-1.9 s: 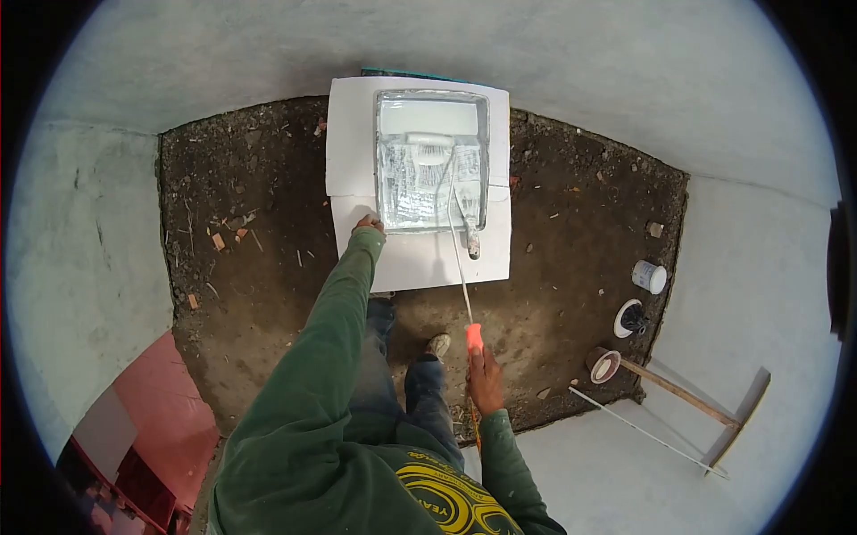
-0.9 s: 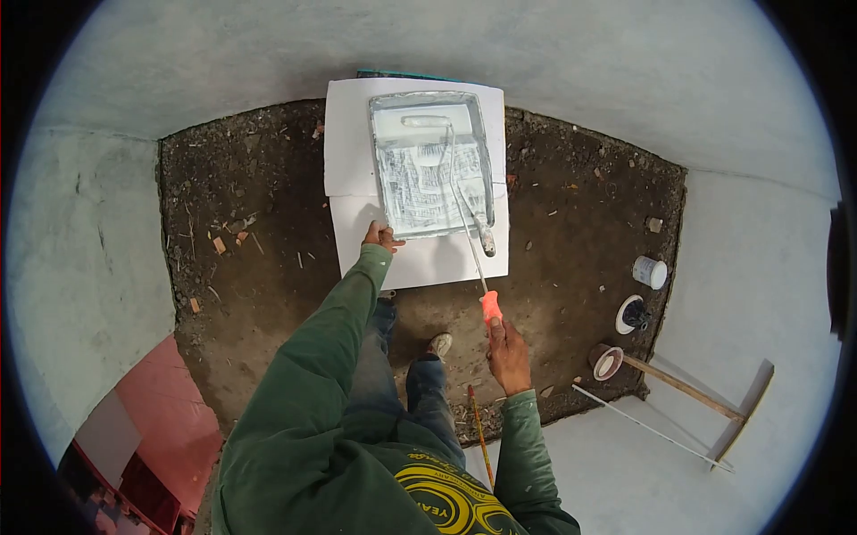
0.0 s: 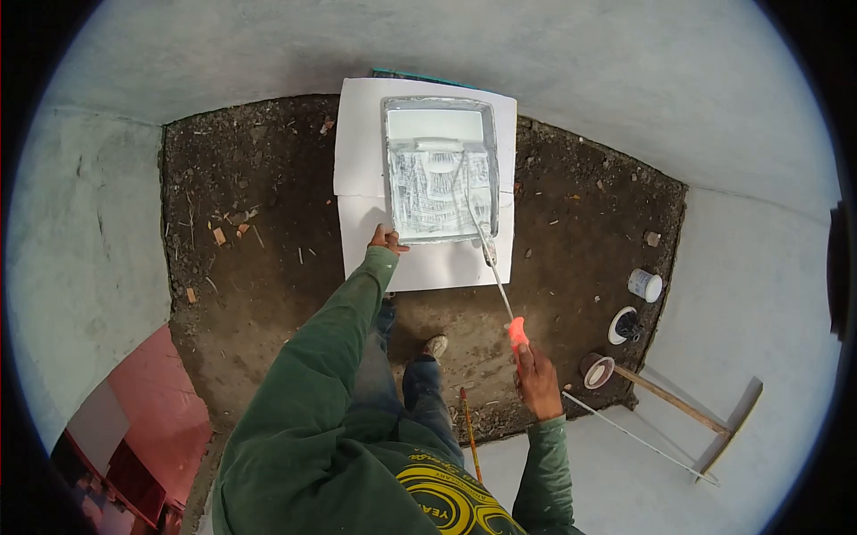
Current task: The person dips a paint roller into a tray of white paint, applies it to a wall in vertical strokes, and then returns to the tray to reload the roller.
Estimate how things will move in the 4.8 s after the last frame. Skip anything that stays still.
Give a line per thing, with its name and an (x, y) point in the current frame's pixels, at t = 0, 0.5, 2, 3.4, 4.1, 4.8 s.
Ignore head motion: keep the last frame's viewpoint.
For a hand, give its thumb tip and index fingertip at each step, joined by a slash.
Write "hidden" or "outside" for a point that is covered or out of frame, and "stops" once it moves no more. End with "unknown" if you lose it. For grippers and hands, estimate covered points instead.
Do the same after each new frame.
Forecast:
long paint roller with orange handle: (486, 249) (483, 241) (490, 255) (499, 305) (489, 292) (476, 276)
right hand: (525, 351)/(522, 360) (519, 343)/(522, 343) (524, 360)/(528, 358) (529, 415)/(535, 413) (523, 403)/(525, 408) (512, 399)/(516, 398)

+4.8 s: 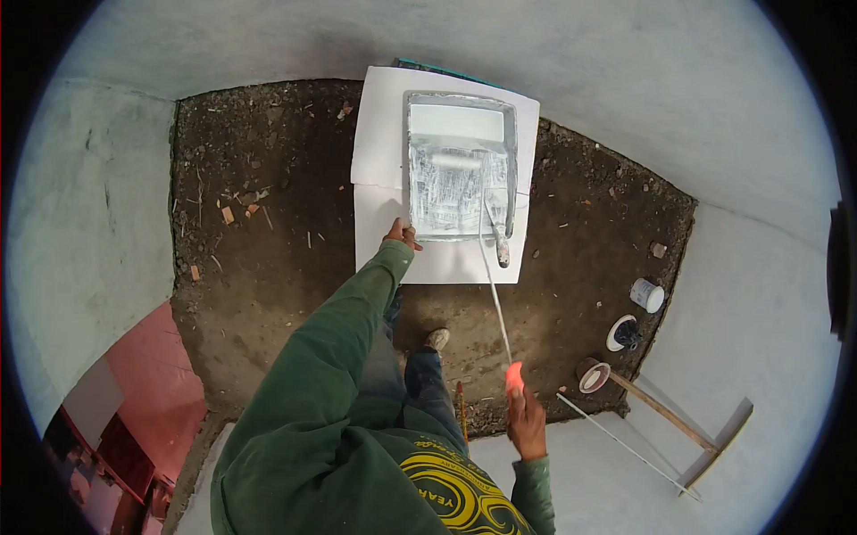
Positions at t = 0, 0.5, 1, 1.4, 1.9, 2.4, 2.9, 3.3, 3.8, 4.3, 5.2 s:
long paint roller with orange handle: (490, 277) (477, 247) (499, 244) (500, 243) (496, 246) (488, 286) (417, 295) (271, 367) (68, 298) hidden hidden
left hand: (408, 228)/(410, 225) (410, 231)/(414, 228) (413, 231)/(412, 228) (414, 230)/(414, 228) (407, 229)/(407, 224) (396, 239)/(400, 232) (314, 304)/(308, 297) (300, 390)/(292, 386) (218, 358)/(223, 353) (54, 353)/(63, 317) (82, 142)/(91, 140)
right hand: (516, 399)/(519, 399) (508, 358)/(512, 361) (532, 344)/(533, 349) (529, 355)/(529, 338) (521, 357)/(522, 340) (516, 389)/(508, 399) (493, 416)/(480, 410) (441, 441)/(436, 444) (239, 411)/(250, 404) (40, 382)/(54, 374) (74, 148)/(86, 144)

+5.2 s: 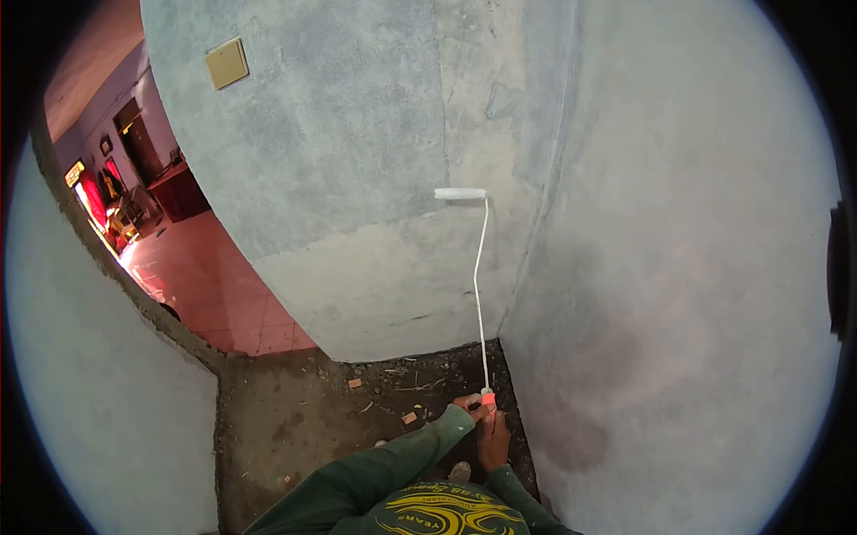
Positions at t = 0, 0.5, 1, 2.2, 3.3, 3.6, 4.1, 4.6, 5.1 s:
long paint roller with orange handle: (477, 294) (479, 294) (479, 289) (483, 282) (486, 253) (487, 235) (496, 89) (493, 27) (493, 63)
left hand: (490, 405)/(489, 402) (500, 395)/(498, 395) (502, 388)/(500, 390) (510, 378)/(506, 380) (515, 357)/(514, 359) (515, 347)/(515, 344) (525, 228)/(522, 229) (526, 157)/(523, 164) (522, 190)/(518, 196)
right hand: (489, 416)/(489, 417) (499, 404)/(500, 408) (501, 397)/(502, 400) (511, 388)/(512, 388) (516, 368)/(516, 372) (516, 358)/(515, 359) (534, 250)/(528, 254) (541, 183)/(534, 188) (533, 211)/(529, 217)

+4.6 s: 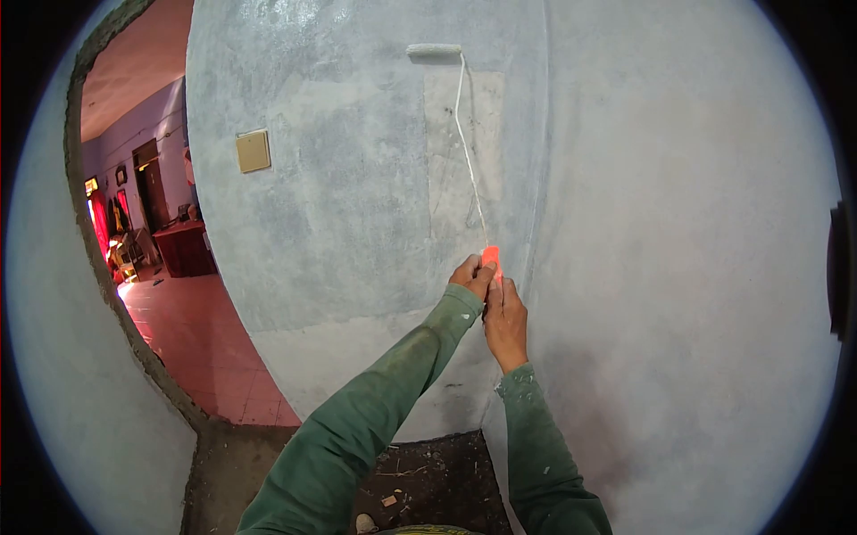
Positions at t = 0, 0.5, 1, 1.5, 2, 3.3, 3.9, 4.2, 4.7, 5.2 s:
long paint roller with orange handle: (467, 154) (468, 183) (467, 234) (468, 282) (467, 323) (462, 379) (467, 323) (463, 362) (461, 372) (466, 327)
left hand: (491, 264)/(490, 269) (489, 290)/(487, 296) (488, 340)/(488, 344) (487, 381)/(487, 383) (486, 413)/(487, 417) (486, 459)/(482, 464) (488, 421)/(486, 424) (486, 450)/(482, 455) (482, 456)/(479, 461) (488, 421)/(487, 425)
right hand: (498, 285)/(494, 289) (494, 308)/(493, 313) (492, 356)/(492, 357) (488, 394)/(489, 396) (487, 427)/(489, 428) (487, 468)/(490, 471) (493, 428)/(496, 430) (489, 461)/(492, 463) (484, 463)/(487, 465) (490, 433)/(492, 435)

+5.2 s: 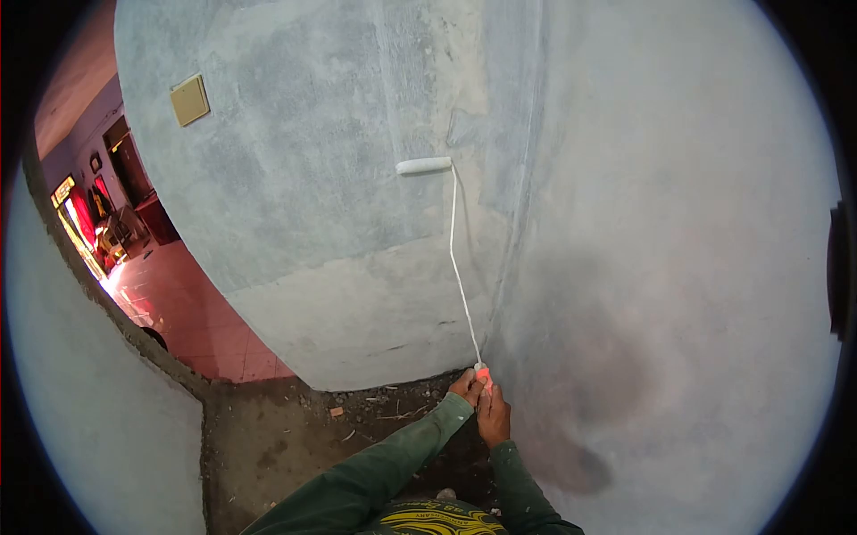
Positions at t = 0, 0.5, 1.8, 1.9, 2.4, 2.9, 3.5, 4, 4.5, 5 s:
long paint roller with orange handle: (454, 266) (459, 210) outside outside outside (448, 123) (457, 225) (460, 293) (446, 331) (441, 309)
left hand: (483, 376)/(483, 379) (493, 331)/(487, 335) (492, 79)/(491, 94) (489, 50)/(489, 67) (490, 122)/(492, 141) (483, 255)/(483, 266) (484, 342)/(485, 343) (487, 390)/(487, 392) (474, 426)/(473, 428) (468, 405)/(466, 410)
right hand: (485, 392)/(488, 393) (496, 352)/(498, 354) (503, 94)/(500, 116) (499, 63)/(496, 89) (497, 148)/(496, 165) (488, 280)/(488, 282) (486, 363)/(488, 362) (488, 407)/(490, 406) (476, 437)/(480, 439) (468, 418)/(472, 418)

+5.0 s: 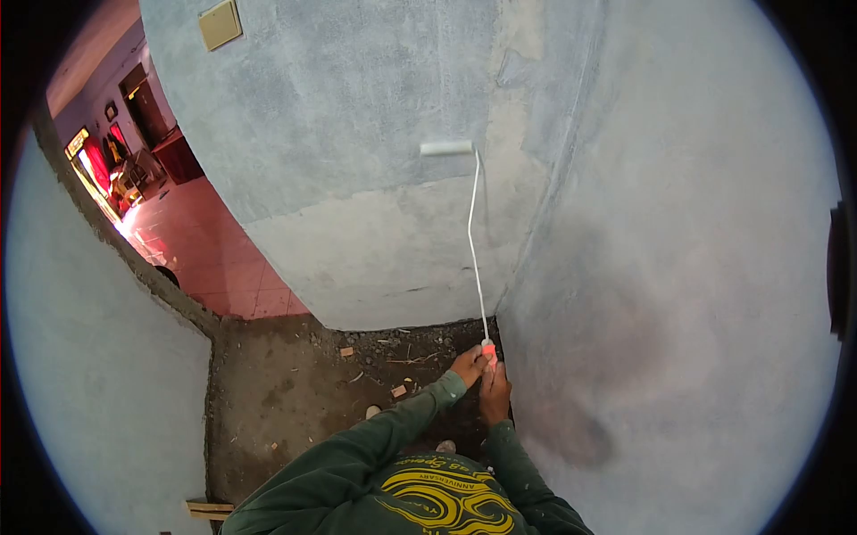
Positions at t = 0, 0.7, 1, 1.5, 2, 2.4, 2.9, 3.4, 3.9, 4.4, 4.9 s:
long paint roller with orange handle: (473, 250) (471, 261) (473, 228) (477, 161) (477, 73) outside outside outside (474, 122) (469, 212) (465, 268)
left hand: (489, 354)/(486, 359) (487, 365)/(485, 367) (488, 342)/(486, 345) (493, 292)/(493, 296) (497, 217)/(493, 225) (504, 125)/(503, 142) outside/(508, 5) (506, 117)/(508, 138) (491, 257)/(492, 267) (484, 326)/(485, 328) (482, 367)/(481, 369)
right hand: (489, 367)/(492, 368) (489, 376)/(492, 379) (488, 357)/(490, 358) (492, 311)/(495, 313) (499, 246)/(498, 251) (513, 153)/(507, 167) (513, 3)/(511, 30) (512, 146)/(514, 158) (491, 281)/(497, 280) (483, 346)/(488, 341) (482, 382)/(484, 382)

